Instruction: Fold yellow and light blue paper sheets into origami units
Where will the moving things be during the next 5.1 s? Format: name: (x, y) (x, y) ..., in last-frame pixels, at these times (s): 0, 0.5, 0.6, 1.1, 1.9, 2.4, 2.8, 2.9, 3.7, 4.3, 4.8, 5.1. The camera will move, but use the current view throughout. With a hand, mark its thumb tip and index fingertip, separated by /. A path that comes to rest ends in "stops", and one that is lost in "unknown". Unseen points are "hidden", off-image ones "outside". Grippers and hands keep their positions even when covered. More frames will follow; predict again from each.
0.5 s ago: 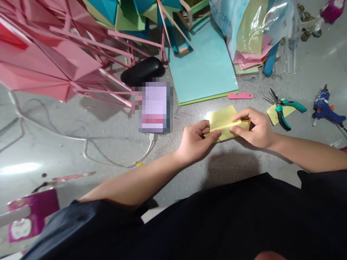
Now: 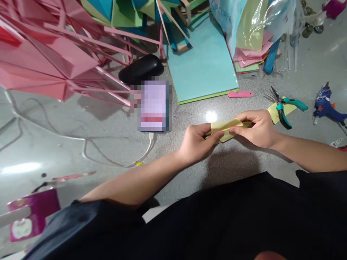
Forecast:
folded yellow origami paper: (226, 129) (227, 125) (229, 125) (221, 120) (227, 134) (228, 134) (229, 134) (232, 132) (227, 131) (225, 131) (227, 130) (228, 122)
left hand: (222, 131)/(222, 134) (216, 129)/(214, 109) (214, 127)/(210, 111) (227, 142)/(220, 124) (210, 131)/(218, 134) (217, 132)/(221, 127) (221, 133)/(226, 134) (221, 134)/(225, 135) (220, 132)/(218, 134) (223, 135)/(224, 135) (220, 133)/(220, 136) (213, 126)/(214, 129)
right hand: (227, 129)/(229, 129) (231, 127)/(233, 125) (228, 128)/(238, 125) (226, 143)/(219, 134) (236, 126)/(236, 130) (240, 124)/(238, 135) (241, 130)/(235, 134) (235, 134)/(231, 130) (234, 121)/(234, 126) (228, 129)/(227, 134) (236, 121)/(235, 126) (231, 125)/(231, 114)

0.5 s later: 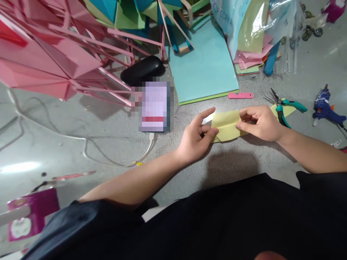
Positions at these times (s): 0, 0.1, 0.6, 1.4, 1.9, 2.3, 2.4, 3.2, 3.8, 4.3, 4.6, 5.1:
folded yellow origami paper: (227, 126) (229, 126) (222, 121) (227, 135) (228, 135) (229, 135) (232, 133) (227, 132) (225, 132) (227, 131) (229, 123) (226, 128)
left hand: (216, 129)/(214, 110) (214, 128)/(210, 112) (227, 143)/(220, 125) (210, 132)/(218, 134) (217, 133)/(221, 127) (221, 134)/(226, 135) (222, 135)/(225, 136) (221, 133)/(218, 135) (223, 136)/(224, 136) (220, 134)/(220, 137) (213, 127)/(214, 129) (219, 137)/(222, 135)
right hand: (231, 128)/(233, 126) (228, 129)/(238, 126) (226, 143)/(219, 135) (235, 127)/(236, 131) (240, 125)/(238, 136) (241, 131)/(235, 135) (235, 135)/(231, 131) (234, 122)/(234, 127) (228, 130)/(227, 134) (236, 122)/(234, 127) (231, 126)/(231, 115) (228, 130)/(229, 126)

